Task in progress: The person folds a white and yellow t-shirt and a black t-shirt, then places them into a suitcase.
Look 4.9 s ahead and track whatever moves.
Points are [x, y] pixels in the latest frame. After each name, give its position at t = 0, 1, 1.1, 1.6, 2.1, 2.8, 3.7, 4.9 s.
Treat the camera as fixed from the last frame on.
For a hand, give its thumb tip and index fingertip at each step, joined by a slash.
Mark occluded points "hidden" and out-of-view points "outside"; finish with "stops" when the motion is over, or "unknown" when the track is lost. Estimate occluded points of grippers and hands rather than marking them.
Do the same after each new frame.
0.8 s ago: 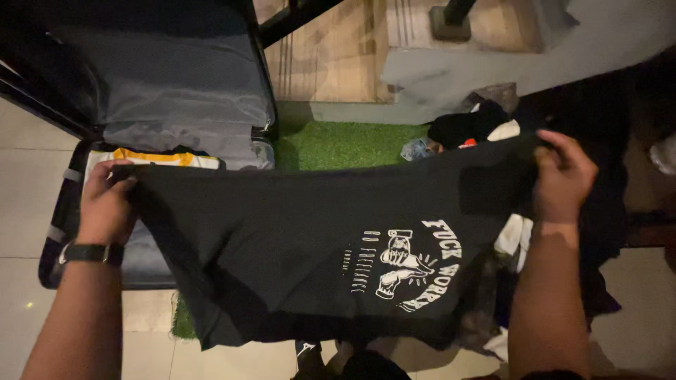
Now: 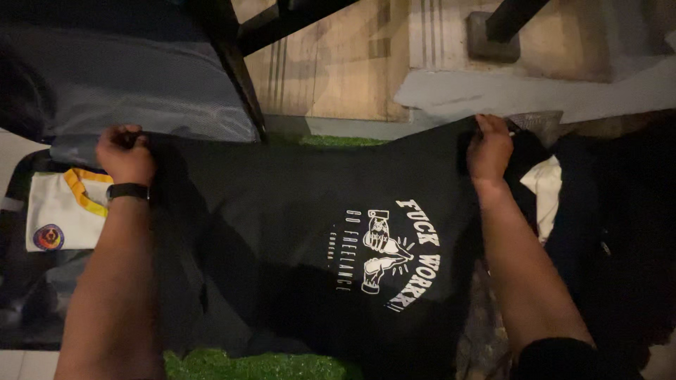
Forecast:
black t-shirt with white print: [317, 243] [332, 245] [332, 246] [324, 248] [333, 247] [333, 255] [339, 255] [337, 246]
left hand: [144, 137]/[138, 129] [217, 269]/[205, 271] [212, 286]/[206, 281] [209, 285]/[207, 284] [220, 291]/[212, 287] [202, 308]/[188, 315] [190, 310]/[191, 314] [161, 255]/[147, 258]
right hand: [478, 133]/[475, 118] [406, 289]/[408, 278] [403, 320]/[406, 309] [415, 369]/[421, 359] [432, 359]/[450, 356] [432, 363]/[442, 356] [427, 378]/[435, 367] [458, 257]/[460, 243]

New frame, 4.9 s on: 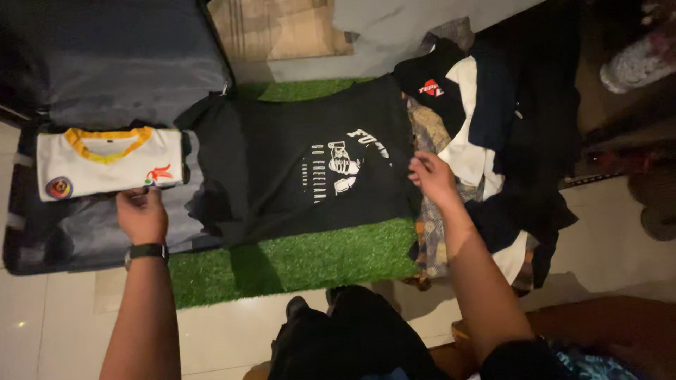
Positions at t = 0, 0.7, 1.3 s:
left hand: [154, 186]/[141, 190] [229, 242]/[219, 229] [199, 215]/[195, 220]
right hand: [413, 161]/[415, 153] [416, 215]/[423, 211] [419, 211]/[424, 214]

